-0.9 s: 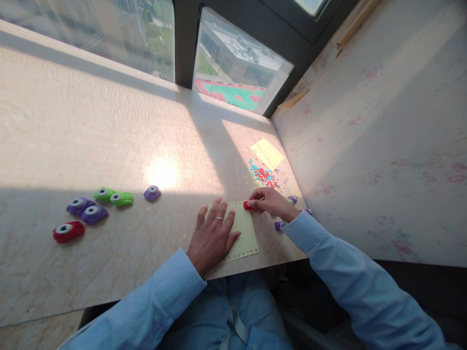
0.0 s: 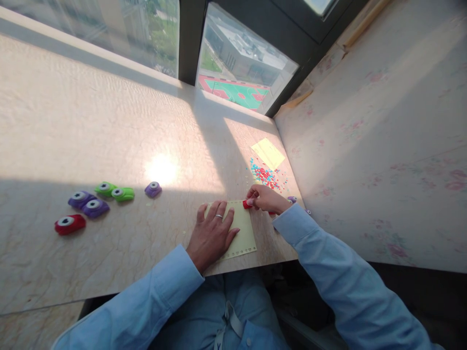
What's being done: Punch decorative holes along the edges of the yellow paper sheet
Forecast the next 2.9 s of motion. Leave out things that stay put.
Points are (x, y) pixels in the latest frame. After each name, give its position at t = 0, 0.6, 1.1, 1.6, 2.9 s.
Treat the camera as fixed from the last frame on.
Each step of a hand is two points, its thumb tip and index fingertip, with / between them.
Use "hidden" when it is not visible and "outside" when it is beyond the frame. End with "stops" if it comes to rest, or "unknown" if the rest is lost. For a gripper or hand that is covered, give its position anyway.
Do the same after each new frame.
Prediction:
red craft punch: (247, 203) (247, 204) (247, 204) (248, 204) (296, 208)
right hand: (247, 204)/(249, 200) (247, 205)/(248, 200) (245, 205)/(247, 199) (248, 203)/(247, 203) (303, 202)/(288, 199)

